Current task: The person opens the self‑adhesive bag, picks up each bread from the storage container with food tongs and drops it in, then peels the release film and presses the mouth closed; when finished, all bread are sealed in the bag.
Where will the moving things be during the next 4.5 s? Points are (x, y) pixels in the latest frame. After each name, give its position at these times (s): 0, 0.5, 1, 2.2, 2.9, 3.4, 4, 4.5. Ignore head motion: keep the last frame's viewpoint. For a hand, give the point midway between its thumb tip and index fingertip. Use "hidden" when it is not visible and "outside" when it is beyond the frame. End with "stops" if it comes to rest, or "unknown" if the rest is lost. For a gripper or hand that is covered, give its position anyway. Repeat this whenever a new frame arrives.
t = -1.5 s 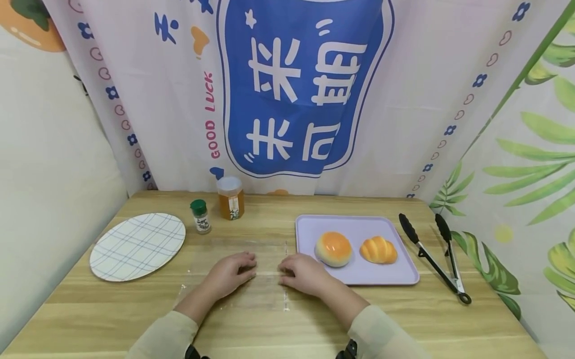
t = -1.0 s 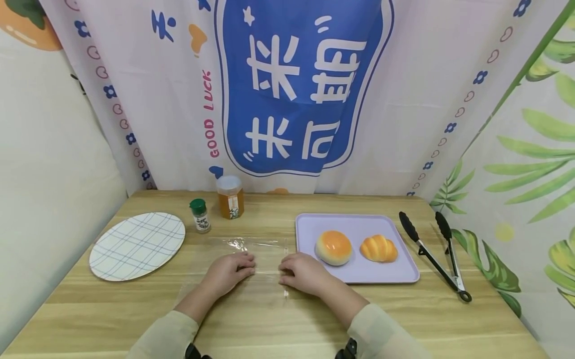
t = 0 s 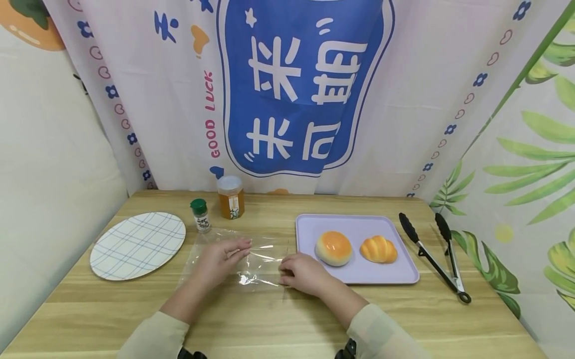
black and steel food tongs: (440, 257) (440, 257) (440, 257) (437, 252) (431, 251) (411, 272) (400, 285) (398, 283)
right hand: (272, 275) (272, 272) (327, 243) (431, 251) (426, 252) (407, 274) (394, 288) (392, 286)

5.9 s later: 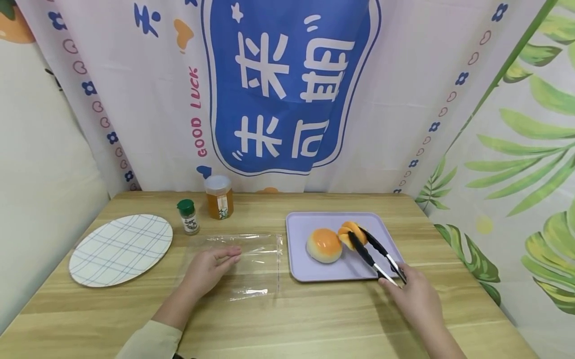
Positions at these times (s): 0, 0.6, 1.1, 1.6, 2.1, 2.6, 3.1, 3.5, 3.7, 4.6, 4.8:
croissant: (352, 235) (308, 247) (273, 265) (250, 269) (236, 274) (230, 278) hidden hidden hidden hidden (201, 271)
black and steel food tongs: (385, 264) (356, 262) (316, 262) (292, 262) (282, 263) (276, 265) (271, 266) (267, 266) (266, 266) stops
left hand: (234, 254) (234, 255) (233, 255) (237, 256) (240, 256) (243, 259) stops
right hand: (381, 270) (352, 264) (316, 262) (290, 263) (279, 263) (273, 264) (268, 265) (265, 266) (263, 266) (257, 267) (256, 267)

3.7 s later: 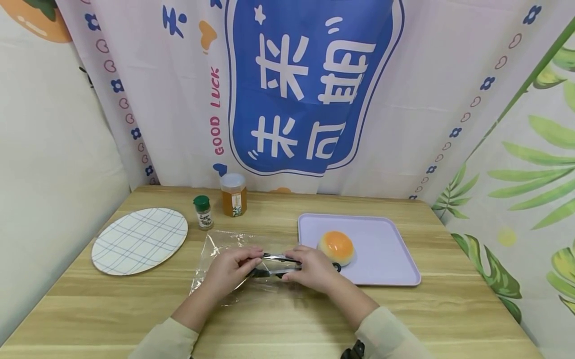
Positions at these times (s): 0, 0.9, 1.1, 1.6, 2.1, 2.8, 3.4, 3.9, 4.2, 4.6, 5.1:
black and steel food tongs: (278, 265) (274, 267) (273, 267) (272, 267) (273, 268) (277, 268) (295, 268) (328, 267) (346, 261) (373, 258) (379, 263)
right hand: (274, 265) (269, 266) (267, 265) (266, 266) (267, 268) (270, 268) (289, 267) (323, 266) (342, 261) (370, 260) (377, 266)

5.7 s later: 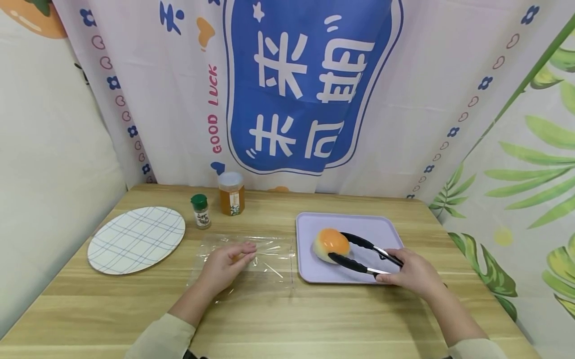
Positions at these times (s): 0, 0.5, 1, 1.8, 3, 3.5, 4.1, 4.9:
round bun: (331, 245) (311, 253) (298, 260) (273, 265) (258, 267) stops
black and steel food tongs: (374, 260) (358, 263) (347, 266) (320, 266) (303, 267) (308, 266) (334, 263) (420, 251)
right hand: (371, 263) (356, 267) (345, 268) (318, 267) (302, 267) (305, 266) (330, 263) (417, 250)

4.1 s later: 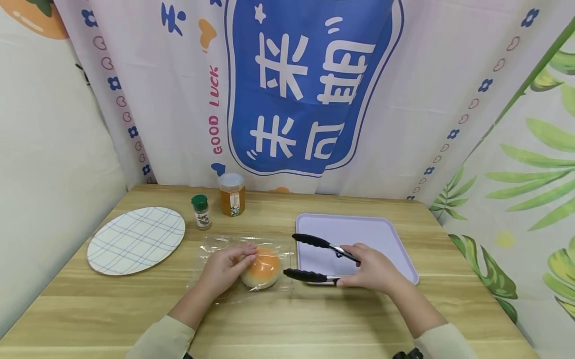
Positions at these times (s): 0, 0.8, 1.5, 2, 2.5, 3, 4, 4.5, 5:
black and steel food tongs: (334, 264) (421, 253) (449, 257) (444, 258) (445, 259) (449, 268) stops
left hand: (249, 254) (250, 254) (250, 255) (250, 255) (250, 254) (248, 252) (248, 251) (245, 249) (243, 228)
right hand: (331, 264) (417, 252) (445, 257) (441, 258) (444, 254) (388, 246) (269, 284) (275, 274) (277, 271)

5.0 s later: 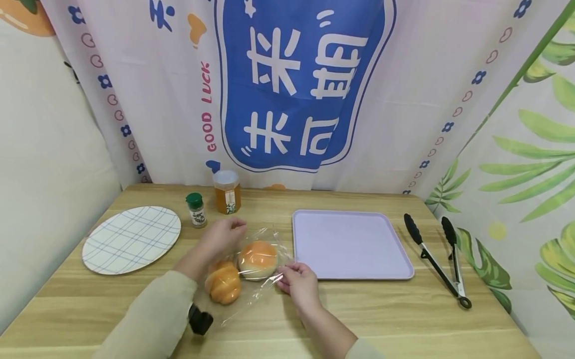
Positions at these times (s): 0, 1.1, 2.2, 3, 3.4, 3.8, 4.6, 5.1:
clear plastic bag: (241, 274) (252, 261) (265, 241) (264, 245) stops
round bun: (258, 259) (263, 242) (267, 229) (265, 237) stops
croissant: (224, 282) (245, 276) (262, 265) (261, 272) stops
left hand: (239, 225) (240, 215) (225, 213) (223, 220) (227, 221) (231, 221) (225, 224) (227, 219)
right hand: (273, 267) (287, 239) (298, 217) (297, 221) stops

